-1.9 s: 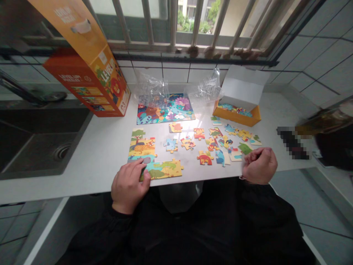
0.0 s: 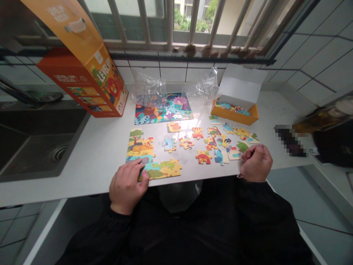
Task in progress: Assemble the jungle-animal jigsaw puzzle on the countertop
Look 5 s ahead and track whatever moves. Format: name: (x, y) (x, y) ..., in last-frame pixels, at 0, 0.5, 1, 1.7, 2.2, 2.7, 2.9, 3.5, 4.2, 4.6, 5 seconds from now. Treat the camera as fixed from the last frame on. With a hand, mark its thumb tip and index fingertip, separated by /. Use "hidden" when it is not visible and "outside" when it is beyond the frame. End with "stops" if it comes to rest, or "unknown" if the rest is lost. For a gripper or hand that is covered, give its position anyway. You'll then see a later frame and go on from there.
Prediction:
yellow edge piece with red leaves: (197, 132) (197, 132) (197, 132) (197, 132) (196, 132) (201, 140) (201, 141) (191, 165) (185, 166) stops
right hand: (260, 145)/(250, 154) (258, 145)/(250, 154) (258, 145)/(250, 154) (257, 145)/(249, 154) (199, 137)/(196, 126) (205, 134)/(203, 136) (205, 141)/(208, 141) (194, 168)/(199, 168) (187, 168)/(190, 169) (189, 168)/(193, 173) (186, 169)/(181, 167)

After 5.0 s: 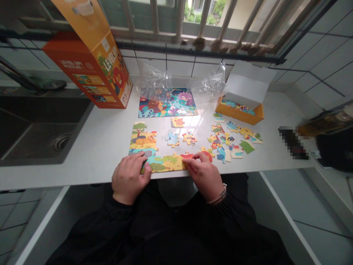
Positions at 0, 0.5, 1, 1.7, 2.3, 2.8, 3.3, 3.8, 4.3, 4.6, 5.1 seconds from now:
partly assembled jungle puzzle: (152, 153) (152, 153) (152, 153) (152, 153) (152, 153) (150, 154) (139, 153) stops
yellow edge piece with red leaves: (187, 161) (187, 161) (188, 162) (188, 162) (189, 162) (187, 162) (177, 163) stops
orange and yellow corner piece: (178, 122) (178, 122) (178, 122) (178, 122) (178, 122) (178, 122) (178, 122) (178, 122) (172, 122) (178, 131) (183, 161)
left hand: (146, 165)/(148, 161) (147, 164)/(148, 161) (146, 165)/(148, 161) (146, 164)/(147, 160) (170, 175)/(175, 163) (172, 182)/(183, 168) (161, 182)/(171, 169) (176, 184)/(178, 169) (175, 179)/(175, 168) stops
right hand: (189, 164)/(183, 162) (188, 165)/(183, 163) (211, 161)/(208, 158) (208, 160)/(207, 156) (208, 160)/(207, 158) (208, 161)/(207, 157) (209, 160)/(208, 157) (198, 141)/(200, 138) (170, 127)/(178, 117) (181, 139)/(178, 128) (194, 170)/(185, 166)

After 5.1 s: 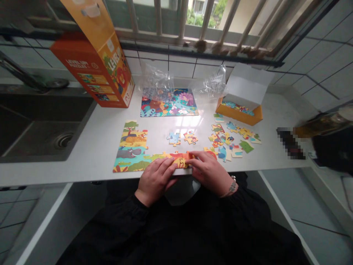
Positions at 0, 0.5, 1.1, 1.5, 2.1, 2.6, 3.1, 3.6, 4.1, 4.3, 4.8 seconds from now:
yellow and orange patterned edge piece: (215, 140) (215, 140) (215, 140) (215, 140) (215, 140) (214, 138) (204, 135) (198, 138) (190, 147) (197, 138) (200, 134)
left hand: (176, 176)/(177, 166) (178, 175)/(182, 162) stops
right hand: (195, 168)/(186, 164) (196, 168)/(187, 163) (201, 167)/(196, 162) (204, 167)/(194, 165) (201, 168)/(195, 167) (214, 141)/(217, 135) (202, 137)/(202, 141) (201, 138)/(200, 134) (189, 141)/(193, 140) (197, 133)/(201, 133) (209, 148)/(208, 138)

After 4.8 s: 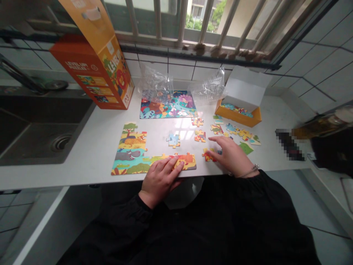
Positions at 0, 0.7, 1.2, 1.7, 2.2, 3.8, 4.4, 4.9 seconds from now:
yellow and orange patterned edge piece: (200, 136) (200, 136) (199, 135) (187, 148) (187, 148) (189, 147) stops
light blue puzzle piece: (174, 140) (174, 140) (174, 140) (174, 140) (174, 140) (176, 139) (192, 124) (205, 125)
left hand: (182, 178)/(183, 163) (182, 178)/(182, 163) (182, 178)/(183, 164) (182, 178)/(183, 163) (182, 178)/(183, 163) (172, 142)/(177, 135) (196, 129)/(191, 128) (195, 131)/(193, 125)
right hand: (209, 150)/(209, 140) (214, 160)/(212, 154) (201, 138)/(199, 135) (190, 152)/(188, 150) (191, 152)/(185, 153) (208, 157)/(209, 148) stops

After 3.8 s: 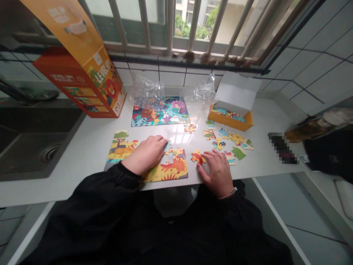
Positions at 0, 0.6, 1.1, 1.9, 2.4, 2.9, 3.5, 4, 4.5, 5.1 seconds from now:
light blue puzzle piece: (168, 146) (184, 130) (197, 130) stops
tree-branch edge piece: (210, 134) (210, 134) (210, 134) (210, 134) (209, 134) (209, 133) (179, 142) stops
left hand: (163, 151)/(168, 143) (187, 137)/(182, 135) (185, 139)/(183, 133) (179, 186)/(184, 171) (180, 187)/(184, 171) (181, 187)/(183, 171) (183, 187)/(184, 171) stops
right hand: (200, 165)/(201, 155) (201, 163)/(201, 156) (200, 164)/(201, 155) (202, 164)/(203, 159) (210, 135)/(215, 129) (208, 138)/(213, 131) (178, 143)/(178, 138) (179, 145)/(181, 140) (179, 146)/(179, 141) (181, 140)/(184, 140)

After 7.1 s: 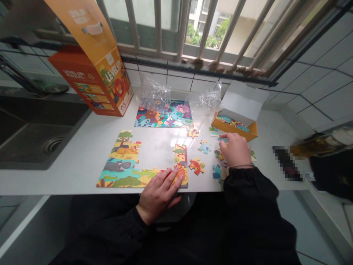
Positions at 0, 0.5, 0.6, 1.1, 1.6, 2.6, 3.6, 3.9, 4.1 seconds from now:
yellow spotted puzzle piece: (240, 147) (240, 145) (231, 143) (165, 164) (160, 160) (168, 151) (166, 156) stops
left hand: (181, 193)/(183, 177) (180, 193)/(182, 179) (180, 194)/(182, 181) stops
right hand: (222, 142)/(220, 139) (234, 148)/(240, 144) (227, 147)/(232, 142) (167, 171)/(165, 160) (164, 167)/(164, 156) (170, 158)/(176, 141) (175, 156)/(169, 145) (176, 157)/(169, 148) (176, 156)/(171, 147)

